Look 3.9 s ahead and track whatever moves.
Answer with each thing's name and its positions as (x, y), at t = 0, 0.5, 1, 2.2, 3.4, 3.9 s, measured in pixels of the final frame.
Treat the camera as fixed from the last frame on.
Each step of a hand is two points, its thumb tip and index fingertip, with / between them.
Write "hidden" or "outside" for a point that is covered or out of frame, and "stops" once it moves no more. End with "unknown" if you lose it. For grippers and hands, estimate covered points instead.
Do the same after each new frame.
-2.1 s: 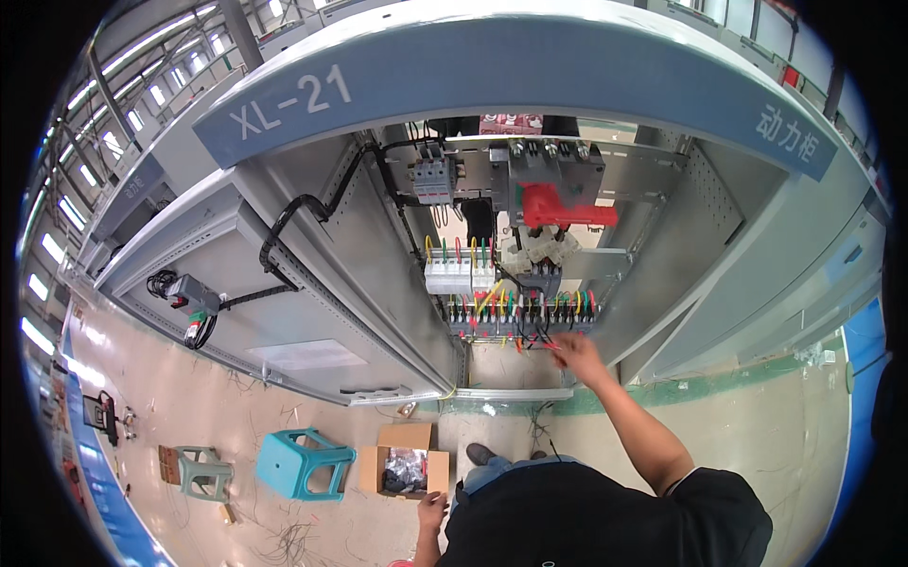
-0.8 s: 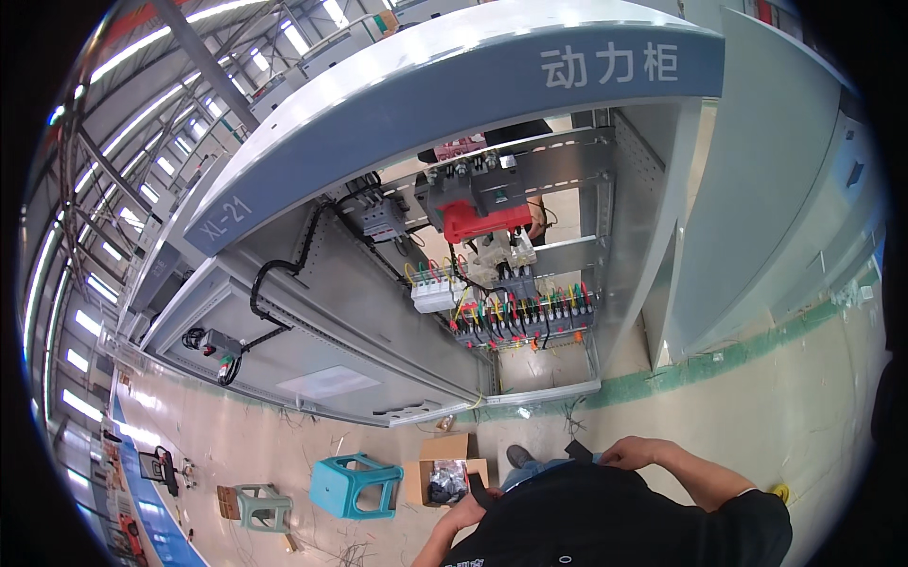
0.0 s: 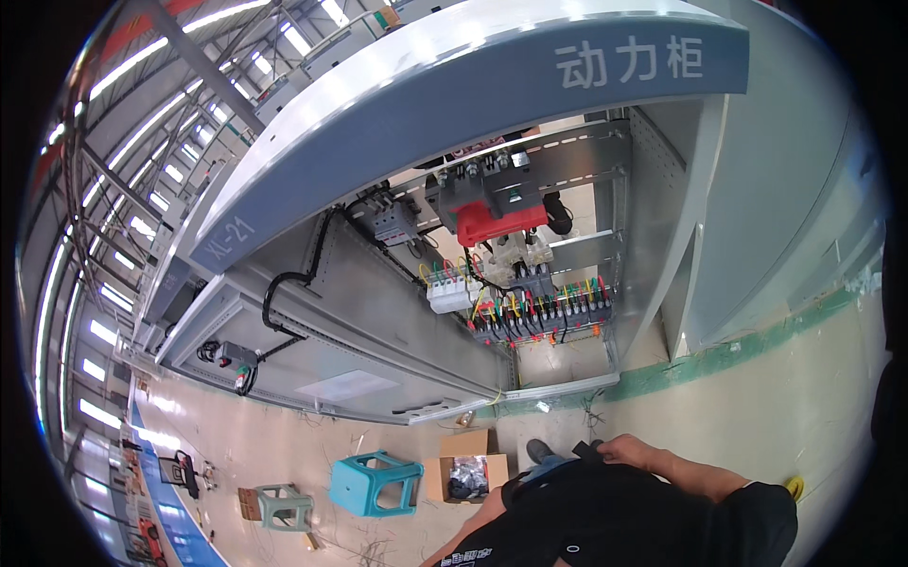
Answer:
left hand: (526, 504)/(528, 493) (527, 491)/(531, 480) (508, 551)/(512, 547) (491, 512)/(491, 521) (479, 530)/(483, 535) (534, 443)/(532, 444)
right hand: (603, 465)/(603, 457) (622, 465)/(625, 463) (597, 448)/(601, 453) (625, 445)/(636, 447) (596, 540)/(595, 545) (580, 449)/(584, 451)

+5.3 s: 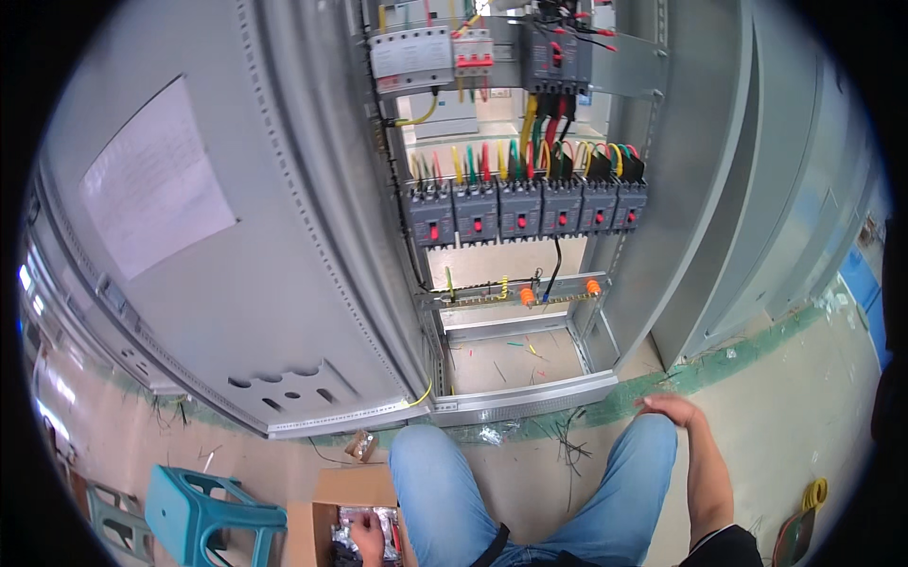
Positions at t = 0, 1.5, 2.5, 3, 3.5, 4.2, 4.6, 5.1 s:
stack of black insulating plates: hidden (339, 556) hidden hidden (482, 410) (550, 377) (534, 369) (497, 373)
left hand: (373, 514)/(374, 517) outside/(340, 561) (344, 566)/(340, 564) (340, 558)/(338, 552) (460, 420)/(483, 387) (546, 364)/(552, 346) (519, 346)/(546, 354) (494, 355)/(512, 350)
right hand: (643, 401)/(634, 405) (675, 387)/(650, 411) (664, 388)/(643, 404) (662, 388)/(640, 404) (540, 468)/(543, 349) (536, 404)/(545, 334) (539, 384)/(545, 333) (543, 350)/(550, 343)

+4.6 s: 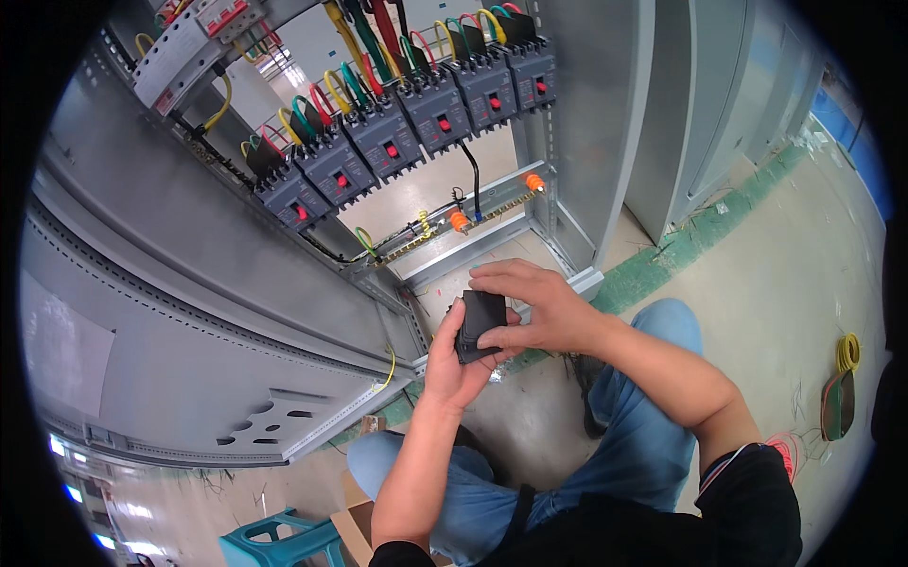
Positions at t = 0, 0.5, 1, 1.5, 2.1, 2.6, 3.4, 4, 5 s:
stack of black insulating plates: (481, 326) (442, 343) (412, 343) (353, 346) (354, 347) (359, 340) (384, 325) (397, 339) (357, 332)
black insulating plate: hidden (483, 284) (419, 292) (321, 247) (321, 235) stops
black insulating plate: hidden hidden hidden hidden hidden hidden hidden (368, 296) (346, 229)
left hand: (453, 304)/(495, 298) (429, 325)/(452, 307) (388, 319)/(412, 304) (318, 328)/(345, 310) (320, 328)/(350, 310) (321, 326)/(355, 309) (345, 304)/(378, 283) (390, 305)/(392, 306) (362, 307)/(370, 304)
right hand: (490, 345)/(476, 281) (484, 298)/(492, 285) (432, 287)/(424, 286) (333, 237)/(340, 234) (331, 224)/(344, 224) (331, 250)/(351, 246) (394, 328)/(380, 298) (397, 282)/(393, 270) (350, 231)/(355, 228)

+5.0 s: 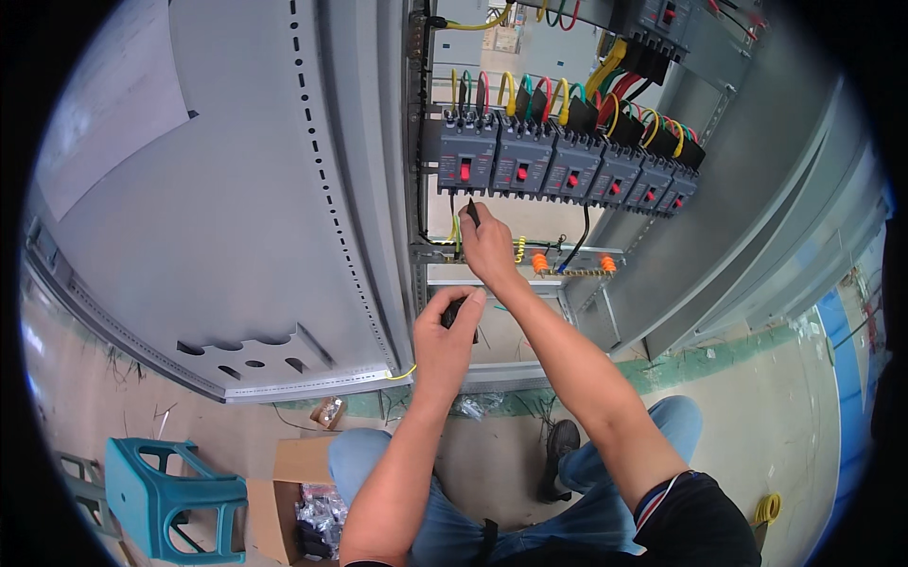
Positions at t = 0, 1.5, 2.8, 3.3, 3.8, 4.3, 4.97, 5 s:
stack of black insulating plates: (454, 315) (456, 315) (501, 346) (496, 317) (453, 311) stops
black insulating plate: hidden hidden (556, 306) (537, 302) (507, 214) (504, 208) (500, 205) (498, 204)
left hand: (480, 294)/(481, 295) (479, 299)/(481, 301) (518, 315)/(520, 313) (515, 328)/(524, 311) (480, 297)/(477, 295) (483, 299)/(480, 296) stops
right hand: (466, 216)/(467, 217) (460, 197)/(459, 207) (532, 311)/(532, 307) (529, 278)/(492, 294) (493, 214)/(489, 220) (490, 205)/(490, 214) (489, 199)/(486, 207) (488, 200)/(485, 209)

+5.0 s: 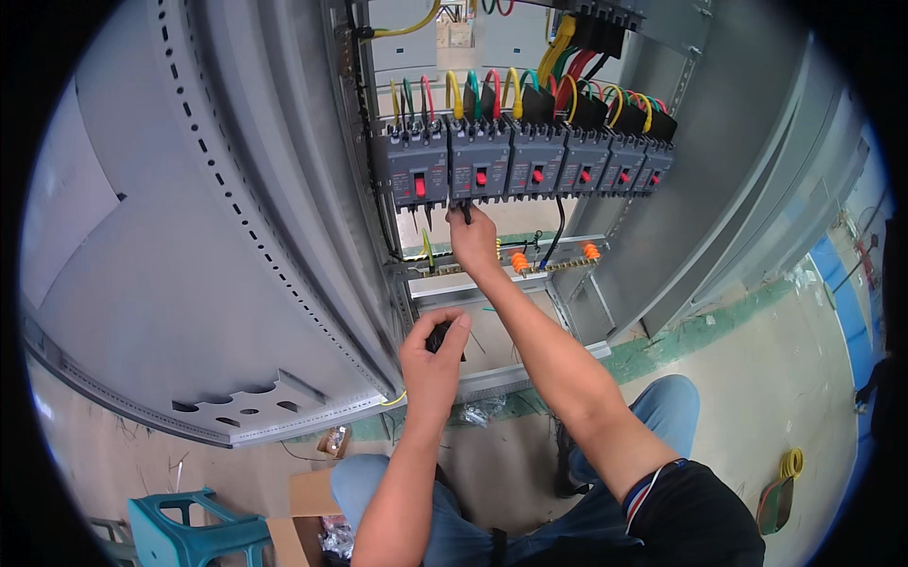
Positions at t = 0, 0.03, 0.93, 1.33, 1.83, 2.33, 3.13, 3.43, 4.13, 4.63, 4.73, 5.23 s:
stack of black insulating plates: (438, 337) (436, 339) (473, 352) (477, 358) (481, 359) (477, 355) (466, 356) (465, 351) (460, 349) (484, 350) (487, 351) (486, 357)
black insulating plate: hidden hidden hidden (506, 321) (510, 311) (497, 228) (479, 212) stops
left hand: (466, 319)/(464, 317) (464, 321)/(462, 319) (456, 313)/(476, 311) (471, 312)/(485, 314) (491, 324)/(486, 329) (474, 317)/(484, 320) (462, 318)/(474, 319) (462, 315)/(473, 317) (440, 312)/(456, 313) (472, 310)/(491, 312) (480, 313)/(492, 315) (496, 323)/(495, 333)
right hand: (455, 207)/(454, 215) (454, 208)/(453, 216) (483, 375)/(472, 329) (508, 327)/(498, 327) (518, 317)/(510, 313) (482, 230)/(475, 237) (472, 210)/(474, 221) (466, 206)/(467, 218) (451, 289)/(452, 285) (495, 357)/(485, 331) (503, 337)/(494, 331) (524, 310)/(524, 329)

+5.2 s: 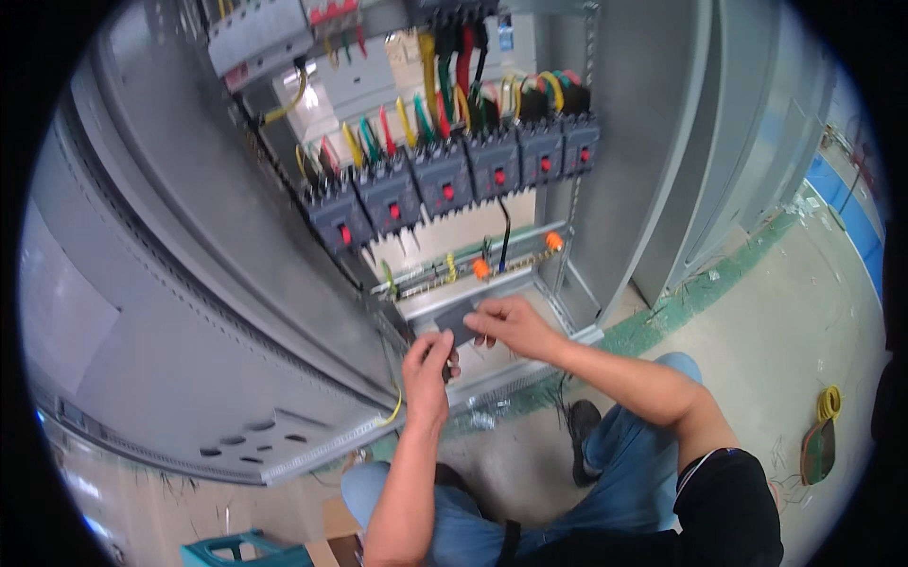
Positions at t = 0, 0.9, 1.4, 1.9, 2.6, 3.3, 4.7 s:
stack of black insulating plates: (445, 371) (420, 354) (413, 356) (415, 359) (440, 368) (460, 372) (452, 374)
black insulating plate: (457, 323) (459, 262) (448, 235) (442, 224) stops
black insulating plate: hidden hidden hidden hidden hidden (474, 324) (460, 222)
left hand: (448, 338)/(451, 348) (441, 339)/(445, 333) (432, 339)/(437, 337) (433, 342)/(438, 339) (412, 330)/(443, 327) (448, 336)/(460, 338) (430, 335)/(458, 340)
right hand: (469, 321)/(478, 338) (451, 267)/(447, 270) (446, 232)/(445, 237) (434, 220)/(442, 226) (456, 384)/(442, 351) (459, 330)/(448, 318) (449, 220)/(454, 232)

